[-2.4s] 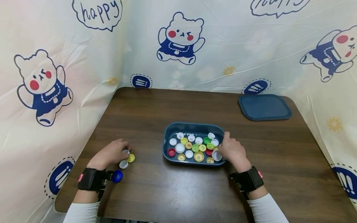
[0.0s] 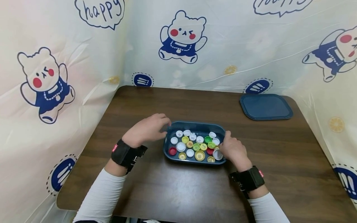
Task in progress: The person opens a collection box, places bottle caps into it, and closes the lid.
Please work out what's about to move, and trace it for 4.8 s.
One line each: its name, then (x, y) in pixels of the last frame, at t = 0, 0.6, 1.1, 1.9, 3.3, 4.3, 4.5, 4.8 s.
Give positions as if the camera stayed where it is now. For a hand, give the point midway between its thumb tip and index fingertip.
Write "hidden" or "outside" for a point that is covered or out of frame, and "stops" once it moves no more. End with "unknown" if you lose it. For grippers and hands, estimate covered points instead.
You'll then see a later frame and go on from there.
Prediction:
yellow bottle cap: (133, 156) (133, 156) (132, 157) (151, 143) (197, 146) stops
left hand: (163, 132) (135, 143) (132, 158) (150, 146) (187, 135) (137, 153) (130, 161) (126, 165)

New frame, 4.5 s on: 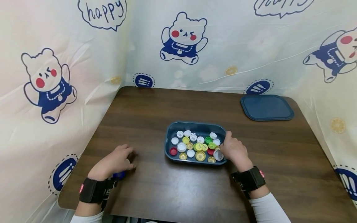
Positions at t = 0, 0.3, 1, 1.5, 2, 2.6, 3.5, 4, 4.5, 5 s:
white bottle cap: (126, 162) (126, 162) (133, 154) (173, 134) (179, 137) (186, 139) stops
blue bottle cap: (119, 175) (119, 175) (119, 175) (119, 175) (119, 175) (119, 175) (119, 175) (121, 172) (137, 153) (175, 134)
left hand: (131, 160) (127, 165) (131, 156) (170, 139) (186, 134) (174, 134) (123, 166) (118, 175) (134, 156) (173, 138)

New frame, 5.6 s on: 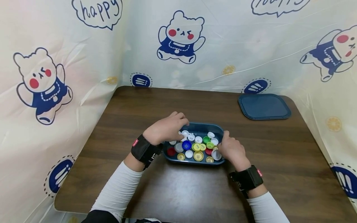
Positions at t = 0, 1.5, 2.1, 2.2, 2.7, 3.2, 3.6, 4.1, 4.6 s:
blue box lid: (264, 107) (264, 107) (264, 107) (264, 107) (264, 107) (263, 107) (266, 106) (260, 92) (236, 92)
left hand: (181, 133) (161, 134) stops
right hand: (218, 141) (218, 140) (219, 130) (225, 123) (242, 110) (243, 111) (247, 112) (267, 90) (262, 94)

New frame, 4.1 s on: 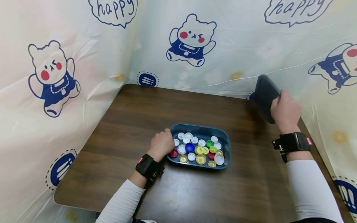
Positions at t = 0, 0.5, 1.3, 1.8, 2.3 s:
blue box lid: (269, 99) (245, 98) (207, 122) (201, 133) hidden
left hand: (164, 138) (164, 136) (167, 107) (166, 111) unknown
right hand: (275, 97) (271, 101) (239, 123) (231, 129) unknown

